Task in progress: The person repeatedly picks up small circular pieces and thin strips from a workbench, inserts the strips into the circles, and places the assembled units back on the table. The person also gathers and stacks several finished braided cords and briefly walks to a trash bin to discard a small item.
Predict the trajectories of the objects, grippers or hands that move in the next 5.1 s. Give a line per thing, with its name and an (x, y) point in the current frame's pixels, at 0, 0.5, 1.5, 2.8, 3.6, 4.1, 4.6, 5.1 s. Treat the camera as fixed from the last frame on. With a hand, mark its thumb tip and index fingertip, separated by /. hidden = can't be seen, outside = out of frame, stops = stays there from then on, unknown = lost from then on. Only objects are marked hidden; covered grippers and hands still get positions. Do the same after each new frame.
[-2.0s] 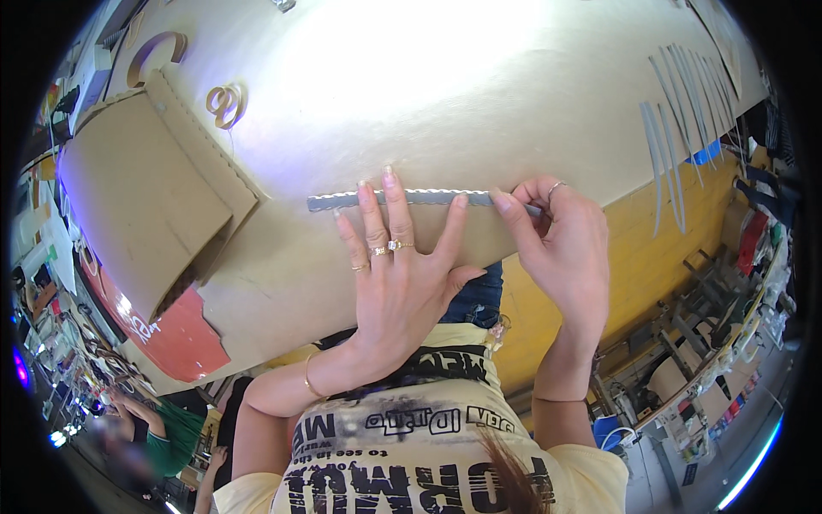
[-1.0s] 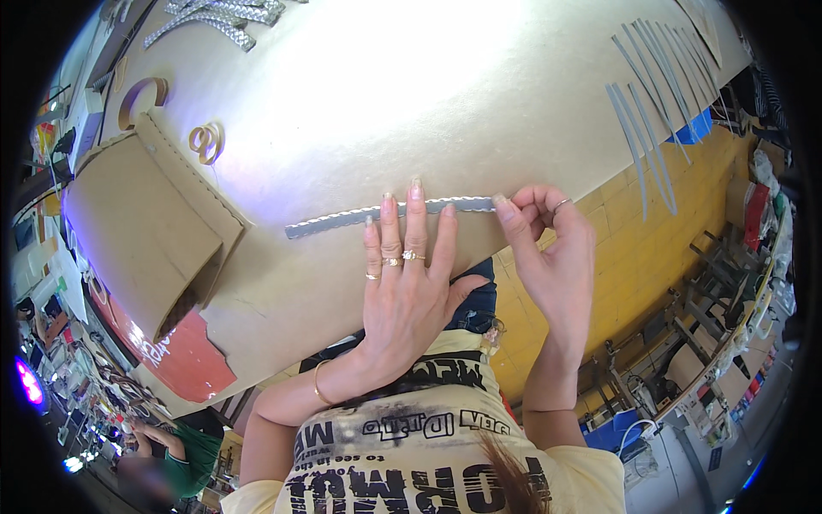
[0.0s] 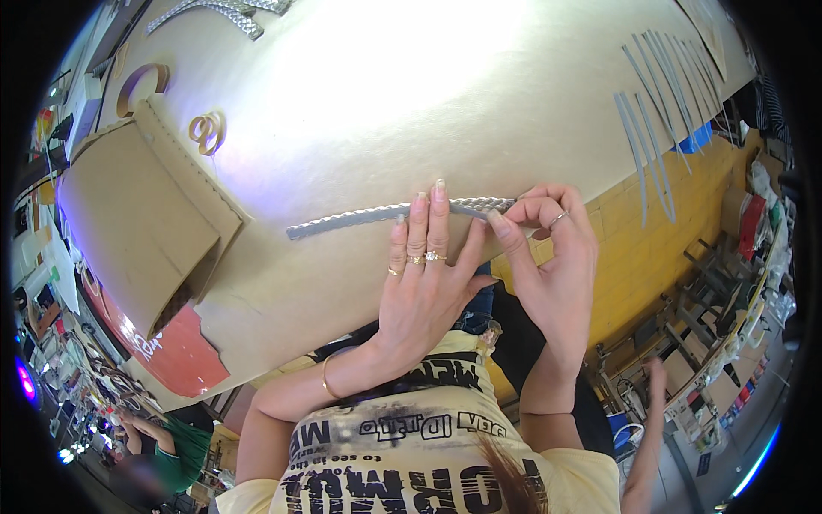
silver braided cord: (401, 209) (399, 209) (399, 201) (386, 193) (322, 211) (313, 202) stops
thin grey strip: (401, 213) (399, 213) (399, 206) (388, 198) (324, 215) (316, 207) stops
left hand: (483, 280)/(477, 213) (487, 290)/(461, 205) (489, 276)/(465, 198) (371, 264)/(294, 211) (377, 252)/(396, 202) (427, 250)/(404, 190) (434, 246)/(402, 187) unknown
right hand: (501, 219)/(513, 217) (500, 201)/(512, 207) (503, 192)/(512, 201) (467, 193)/(475, 139) (409, 146)/(408, 132) (423, 172)/(424, 162) (408, 171)/(411, 160) (412, 174)/(414, 161)

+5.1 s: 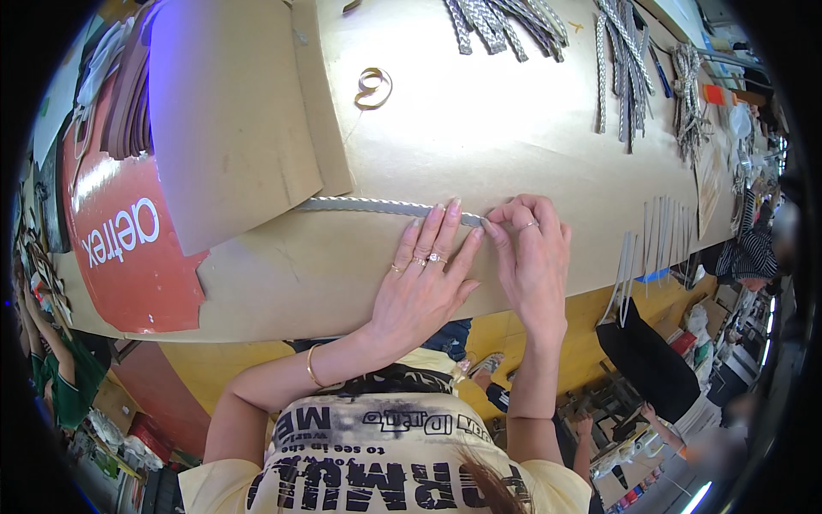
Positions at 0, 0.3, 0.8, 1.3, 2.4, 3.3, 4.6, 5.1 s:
silver braided cord: (392, 203) (392, 204) (394, 204) (396, 205) (386, 201) (424, 207) (450, 179) (458, 180)
thin grey strip: (392, 208) (393, 209) (395, 210) (395, 210) (383, 205) (421, 205) hidden hidden
right hand: (492, 226)/(498, 218) (494, 224)/(499, 218) (496, 224)/(501, 227) (492, 223)/(498, 231) (432, 259)/(475, 205) (469, 232)/(478, 208) (497, 219)/(488, 196) (495, 228)/(493, 203)

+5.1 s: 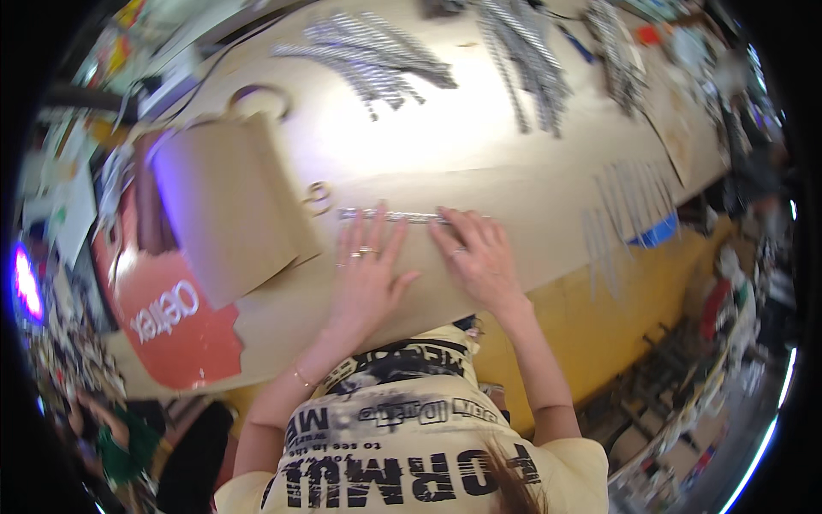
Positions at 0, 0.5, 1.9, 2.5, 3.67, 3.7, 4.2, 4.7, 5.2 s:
silver braided cord: (406, 217) (415, 218) (427, 209) (429, 210) (427, 207) (427, 207) (424, 208) (427, 211) (436, 213)
thin grey strip: (591, 254) (584, 244) (428, 242) (417, 206) (425, 210) (425, 210) (423, 211) (429, 214) (436, 217)
left hand: (412, 272)/(398, 219) (401, 270)/(393, 217) (381, 232)/(382, 223) (382, 235)/(371, 207) (371, 239)/(369, 199) (371, 238)/(369, 199) (371, 235)/(368, 198) (415, 253)/(410, 203) (411, 250)/(418, 206)
right hand: (453, 245)/(443, 225) (589, 245)/(594, 254) (403, 230)/(414, 235) (396, 195)/(406, 206) (438, 210)/(446, 223) (437, 210)/(446, 223) (433, 208)/(444, 220) (436, 208)/(450, 221) (474, 226)/(480, 236)

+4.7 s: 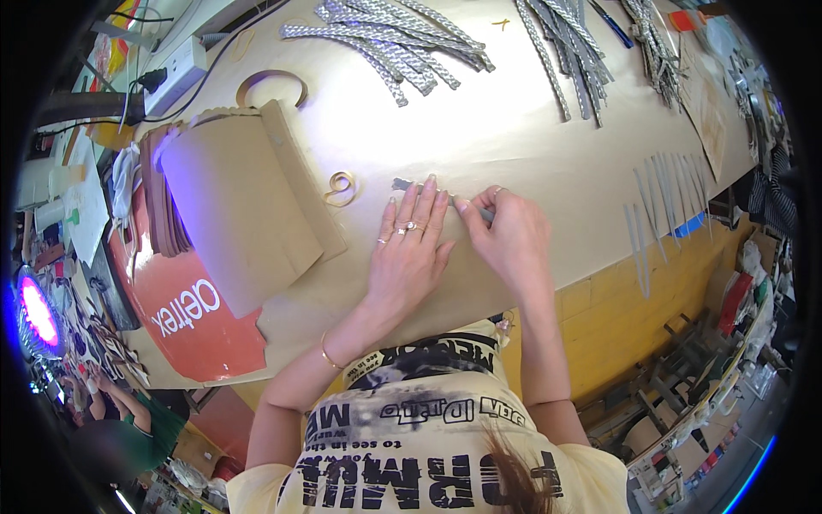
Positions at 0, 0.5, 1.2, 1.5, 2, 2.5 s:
left hand: (446, 245)/(441, 193) (442, 242)/(450, 197) (433, 249)/(470, 206) (434, 250)/(468, 206) unknown
right hand: (469, 199)/(484, 212) (509, 220)/(515, 229) (495, 234)/(506, 236) (477, 249)/(489, 247) (493, 256)/(495, 246) (491, 246)/(505, 236)

